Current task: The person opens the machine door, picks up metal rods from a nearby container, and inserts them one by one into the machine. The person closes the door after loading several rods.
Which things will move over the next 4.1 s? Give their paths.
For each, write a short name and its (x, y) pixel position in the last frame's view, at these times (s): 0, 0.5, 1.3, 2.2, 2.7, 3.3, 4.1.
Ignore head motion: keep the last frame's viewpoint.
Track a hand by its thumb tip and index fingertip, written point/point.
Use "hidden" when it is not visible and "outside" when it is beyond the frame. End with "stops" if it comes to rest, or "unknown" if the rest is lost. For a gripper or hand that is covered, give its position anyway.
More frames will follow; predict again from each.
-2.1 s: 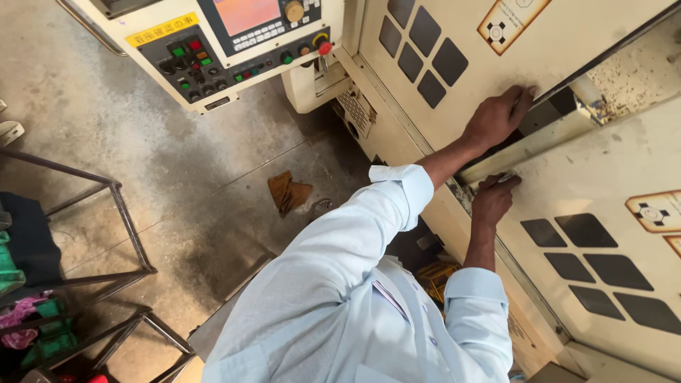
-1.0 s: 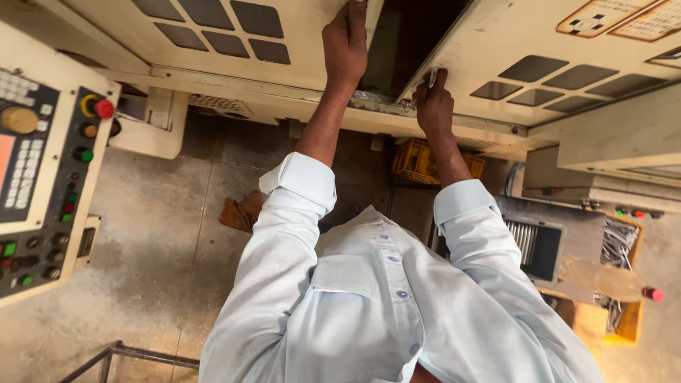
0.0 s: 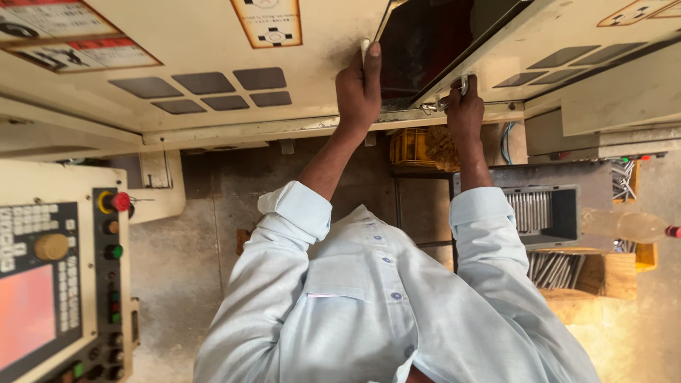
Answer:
cream sliding door with windows and a single orange label: (223, 53) (218, 56) (226, 72) stops
cream sliding door with windows and paired orange labels: (575, 37) (569, 43) (639, 19) (571, 77) stops
short steel rod: hidden hidden hidden hidden outside (436, 110) (551, 217)
left hand: (376, 52)/(378, 76) (374, 65)/(370, 72) (434, 101)/(435, 90) outside outside (450, 112)/(445, 108) (567, 211)/(577, 210)
right hand: (456, 89)/(457, 81) (458, 88)/(460, 82) (489, 85)/(491, 80) (486, 100)/(495, 95) (490, 95)/(495, 92) (485, 191)/(486, 184) (563, 284)/(573, 281)

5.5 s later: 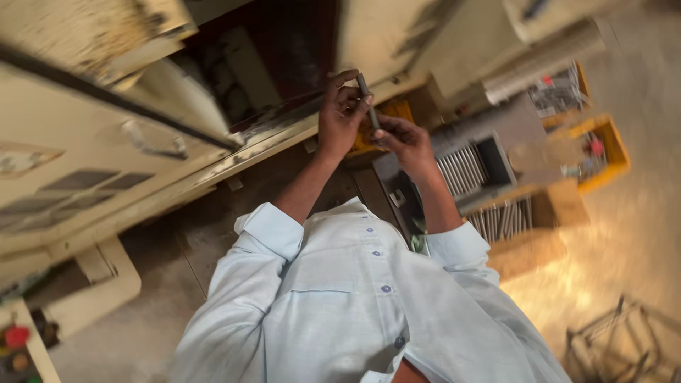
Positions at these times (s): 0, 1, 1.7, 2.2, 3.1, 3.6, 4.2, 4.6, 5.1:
cream sliding door with windows and a single orange label: (64, 165) (64, 165) (64, 165) (64, 165) (64, 165) (64, 165) (64, 165) (64, 165) (3, 229)
short steel rod: (368, 102) outside outside outside hidden hidden hidden outside outside
left hand: (370, 99)/(356, 72) outside outside outside outside outside (279, 13)/outside (235, 137)/(226, 123) (196, 175)/(189, 175)
right hand: (379, 133)/(377, 119) (350, 76)/(358, 73) (356, 76)/(369, 67) (357, 74)/(366, 71) (357, 74)/(368, 73) (357, 75)/(368, 74) (310, 80)/(312, 66) outside outside

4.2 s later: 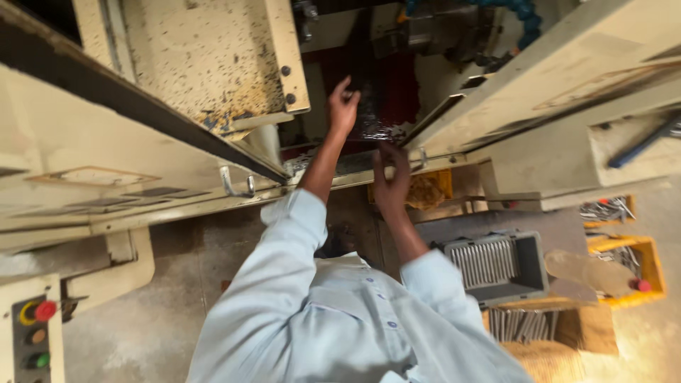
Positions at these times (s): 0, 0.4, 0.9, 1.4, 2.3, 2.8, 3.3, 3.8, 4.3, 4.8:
cream sliding door with windows and a single orange label: (96, 181) (96, 181) (85, 174) (68, 179) outside outside outside outside outside outside
short steel rod: hidden (323, 44) (317, 37) (284, 79) (213, 168) (153, 125) (90, 80) (90, 80) hidden hidden
left hand: (363, 84)/(352, 63) (296, 193)/(295, 182) (245, 206)/(238, 204) (226, 201)/(218, 198) (154, 194)/(152, 189) (49, 210)/(78, 200) (2, 223)/(45, 214) outside/(42, 215) outside/(41, 214) (58, 201)/(94, 201)
right hand: (377, 154)/(382, 142) (318, 47)/(315, 22) (295, 31)/(299, 19) (316, 44)/(319, 34) (216, 172)/(215, 170) (79, 94)/(85, 71) (72, 96)/(90, 55) (74, 102)/(91, 54) (75, 126)/(63, 85) (375, 165)/(403, 158)

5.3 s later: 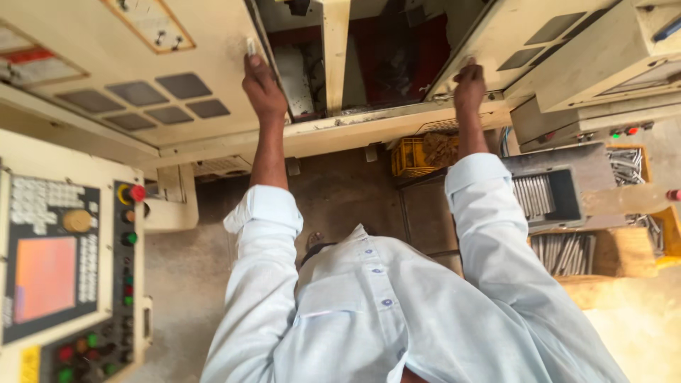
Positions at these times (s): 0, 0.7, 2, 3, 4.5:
cream sliding door with windows and a single orange label: (133, 59) (231, 65) (241, 38) stops
cream sliding door with windows and paired orange labels: (537, 27) (501, 5) (446, 11) stops
left hand: (253, 54)/(269, 67) (327, 28)/(327, 27) (206, 192)/(195, 187) (176, 189)/(172, 184) (342, 26)/(336, 39)
right hand: (476, 41)/(460, 56) (370, 70)/(364, 77) (247, 188)/(230, 176) (227, 190)/(209, 184) (333, 83)/(341, 82)

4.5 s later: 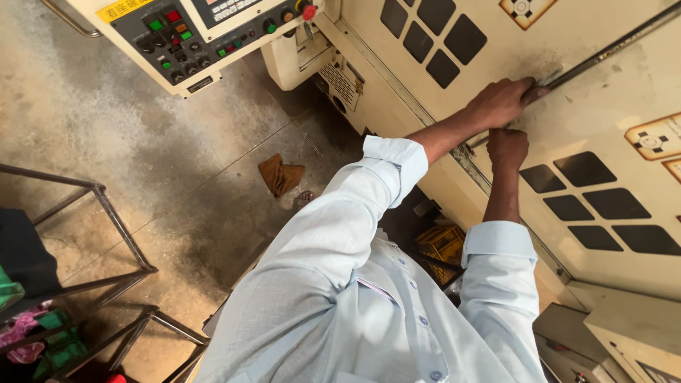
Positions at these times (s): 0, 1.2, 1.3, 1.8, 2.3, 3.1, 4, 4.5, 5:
left hand: (559, 87)/(538, 94) (549, 99)/(527, 102) (545, 104)/(524, 108) (547, 106)/(527, 107) (543, 108)/(525, 111) (547, 105)/(527, 107) (539, 107)/(523, 110) (535, 108)/(518, 109) (558, 91)/(533, 114)
right hand: (489, 121)/(495, 128) (492, 120)/(530, 108) (491, 124)/(523, 115) (493, 120)/(548, 108) (496, 119)/(546, 109) (494, 120)/(553, 103) (494, 117)/(514, 119) (492, 116)/(527, 109) (494, 114)/(523, 109)

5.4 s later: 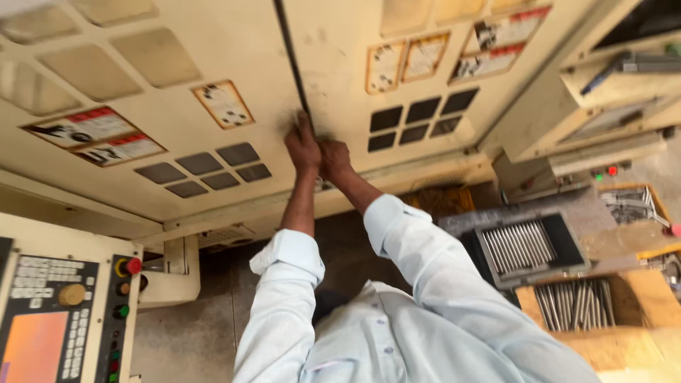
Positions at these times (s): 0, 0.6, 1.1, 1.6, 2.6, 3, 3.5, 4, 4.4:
left hand: (301, 104)/(311, 120) (287, 107)/(302, 132) (292, 112)/(303, 136) (296, 111)/(307, 135) stops

